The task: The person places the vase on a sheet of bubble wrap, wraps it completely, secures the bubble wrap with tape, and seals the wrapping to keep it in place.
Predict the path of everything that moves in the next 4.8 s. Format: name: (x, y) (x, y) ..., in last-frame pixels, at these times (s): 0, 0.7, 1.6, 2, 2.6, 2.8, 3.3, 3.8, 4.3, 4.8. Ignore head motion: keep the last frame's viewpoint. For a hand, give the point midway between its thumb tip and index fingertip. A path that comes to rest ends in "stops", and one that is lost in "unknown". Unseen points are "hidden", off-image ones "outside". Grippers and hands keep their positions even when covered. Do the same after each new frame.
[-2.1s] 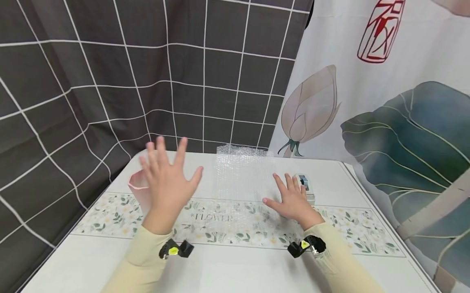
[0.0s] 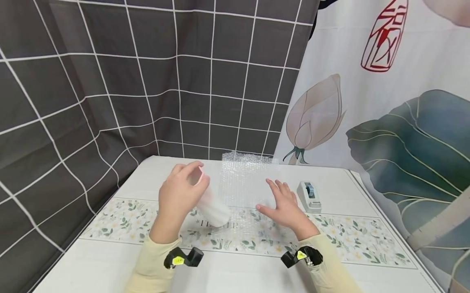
pink and white vase: (208, 202) (238, 200) (244, 198) (246, 197) (251, 200) (253, 201) (254, 207) (255, 212) (255, 215) (254, 217)
left hand: (206, 171) (236, 174) (240, 177) (242, 181) (249, 198) (251, 202) (251, 209) (252, 213) (251, 217) (255, 222)

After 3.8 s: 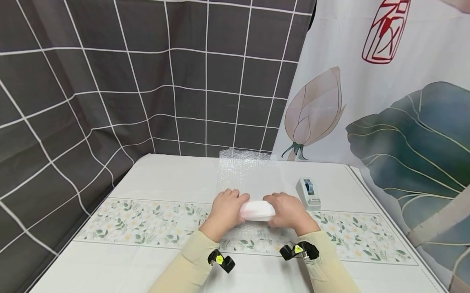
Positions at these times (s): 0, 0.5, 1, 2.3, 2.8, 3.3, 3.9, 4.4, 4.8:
pink and white vase: (253, 211) (253, 214) (252, 216) (252, 216) (250, 216) (249, 219) stops
left hand: (250, 211) (250, 215) (254, 220) (252, 218) (250, 218) (249, 219) (250, 218) (248, 224) (251, 221)
right hand: (271, 213) (271, 216) (260, 222) (263, 213) (263, 213) (259, 224) (252, 222) (252, 225) (251, 218)

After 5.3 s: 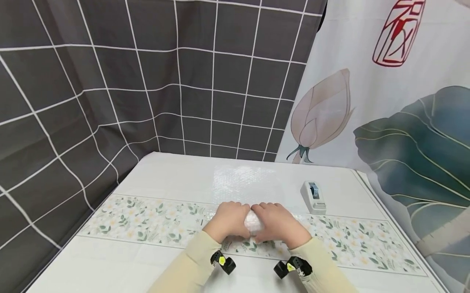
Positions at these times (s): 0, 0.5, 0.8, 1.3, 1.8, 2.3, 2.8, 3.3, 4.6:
clear bubble wrap sheet: (250, 201) (246, 201) (250, 203) (252, 203) (253, 204) (253, 205) (255, 209) (255, 211) (252, 216)
left hand: (250, 228) (251, 226) (252, 227) (252, 227) (253, 225) (252, 224) (251, 233) (249, 237) (248, 234)
right hand: (257, 226) (254, 227) (257, 230) (258, 228) (262, 226) (263, 226) (266, 232) (267, 237) (269, 233)

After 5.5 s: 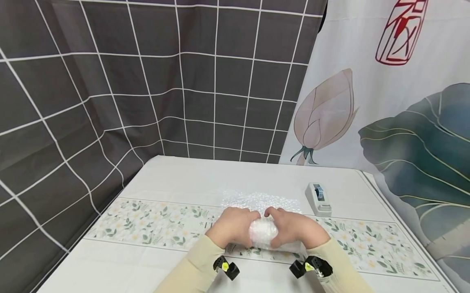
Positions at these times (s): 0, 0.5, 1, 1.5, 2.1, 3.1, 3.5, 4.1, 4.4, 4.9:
clear bubble wrap sheet: (261, 220) (257, 223) (257, 224) (259, 227) (259, 228) stops

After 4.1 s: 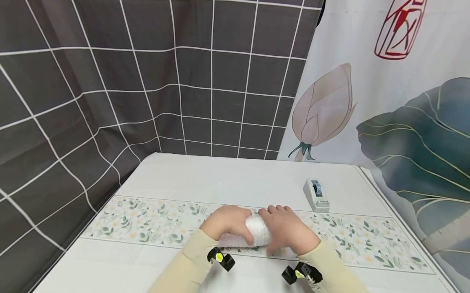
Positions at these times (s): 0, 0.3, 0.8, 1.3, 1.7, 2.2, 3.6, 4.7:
pink and white vase: (256, 230) (256, 229) (256, 229) (258, 230) (256, 229) (254, 227) (255, 227) (254, 217)
clear bubble wrap sheet: (256, 230) (256, 229) (256, 228) (258, 229) (256, 229) (254, 227) (255, 227) (255, 217)
left hand: (253, 237) (254, 234) (258, 234) (257, 231) (255, 235) (255, 227) (251, 230) (252, 214)
right hand: (267, 236) (269, 233) (268, 232) (268, 233) (267, 233) (266, 232) (267, 231) (268, 215)

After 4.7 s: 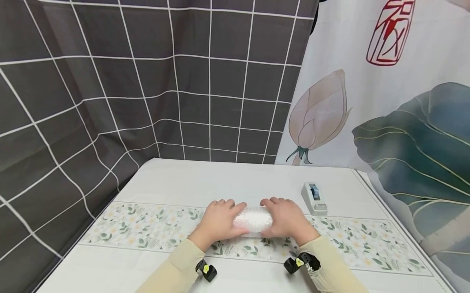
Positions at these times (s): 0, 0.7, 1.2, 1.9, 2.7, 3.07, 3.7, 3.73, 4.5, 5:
pink and white vase: (253, 221) (254, 208) stops
clear bubble wrap sheet: (253, 221) (256, 208) stops
left hand: (250, 218) (247, 207) (246, 208) (245, 205) stops
right hand: (266, 218) (273, 207) (325, 198) (322, 205) (326, 207) (332, 208) stops

